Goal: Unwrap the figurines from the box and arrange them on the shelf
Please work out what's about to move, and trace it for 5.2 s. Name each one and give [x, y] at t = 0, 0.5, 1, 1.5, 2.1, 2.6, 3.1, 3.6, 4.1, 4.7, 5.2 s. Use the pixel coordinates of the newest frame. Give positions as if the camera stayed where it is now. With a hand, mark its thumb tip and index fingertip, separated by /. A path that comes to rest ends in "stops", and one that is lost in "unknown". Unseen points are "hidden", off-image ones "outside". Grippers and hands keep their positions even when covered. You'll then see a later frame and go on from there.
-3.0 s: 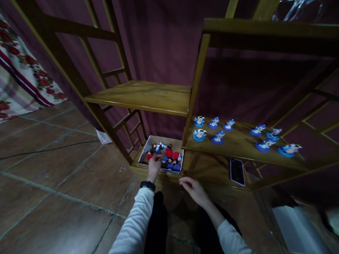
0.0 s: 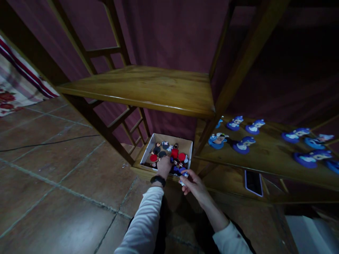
purple and white duck figurine: [183, 179] [185, 175] [185, 175] [184, 172] [184, 165] [183, 166] [182, 166] [182, 167] [183, 166] [181, 168] [180, 180]
round purple figurine base: [175, 169] [175, 169] [173, 165] [170, 161] [178, 167] [178, 168] [177, 166] [178, 168] [179, 166] [179, 170] [180, 184]
left hand: [173, 165]/[172, 157] [171, 157]/[170, 153] [174, 169]/[173, 164] [174, 164]/[172, 162] [180, 168]/[179, 166] [180, 169]/[180, 168] [178, 167]/[179, 167] [178, 167]/[177, 170] [178, 166]/[180, 169] [179, 168]/[178, 170] [179, 183]/[178, 184]
right hand: [182, 177]/[181, 174] [184, 174]/[184, 172] [183, 176]/[184, 172] [183, 174]/[184, 168] [184, 167]/[185, 162] [184, 167]/[185, 162] [183, 168]/[183, 163] [182, 170]/[181, 165] [183, 169]/[183, 164] [182, 171]/[180, 165] [185, 190]/[184, 176]

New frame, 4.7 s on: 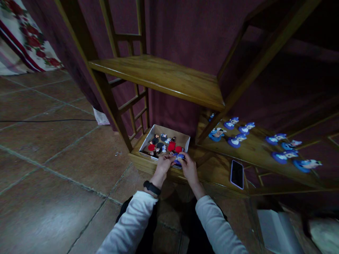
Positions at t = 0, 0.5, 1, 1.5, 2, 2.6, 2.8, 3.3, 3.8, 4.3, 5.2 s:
purple and white duck figurine: [180, 157] [179, 166] [191, 191] [197, 193] [198, 193] [194, 187] stops
round purple figurine base: [176, 159] [178, 171] [190, 198] [197, 197] [200, 201] [193, 192] [193, 193] [193, 192] [198, 193] [197, 195] [193, 194]
left hand: [179, 156]/[177, 158] [177, 169]/[176, 170] [190, 194]/[189, 188] [196, 198]/[192, 186] [197, 200]/[193, 191] [194, 191]/[192, 183] [193, 191]/[192, 184] [194, 193]/[191, 186] [194, 195]/[190, 188] [192, 196]/[192, 191] [194, 194]/[192, 188]
right hand: [180, 159]/[179, 154] [182, 174]/[183, 163] [196, 199]/[193, 189] [198, 202]/[197, 190] [199, 203]/[199, 193] [196, 194]/[194, 188] [197, 194]/[196, 188] [197, 195]/[195, 190] [195, 200]/[197, 188] [195, 197]/[195, 187] [197, 194]/[196, 186]

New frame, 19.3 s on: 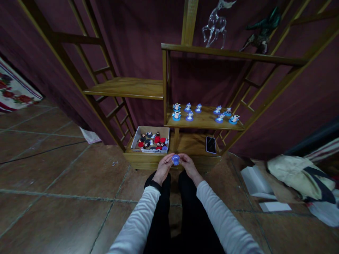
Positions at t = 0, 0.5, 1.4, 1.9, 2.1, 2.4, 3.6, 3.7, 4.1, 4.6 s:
purple and white duck figurine: [175, 159] [176, 159] [178, 160] [177, 160] [176, 158] [175, 157] [177, 157] [178, 158] [182, 157] [206, 118]
round purple figurine base: [175, 162] [176, 160] [178, 162] [177, 162] [176, 161] [175, 160] [175, 160] [176, 161] [180, 160] [203, 122]
right hand: [178, 161]/[179, 156] [179, 159]/[178, 156] [179, 157]/[178, 159] [178, 158]/[178, 159] [178, 157]/[177, 158] [177, 160]/[177, 155] [177, 161]/[177, 155] [177, 162]/[177, 155] [180, 160]/[180, 154] [203, 120]/[205, 114]

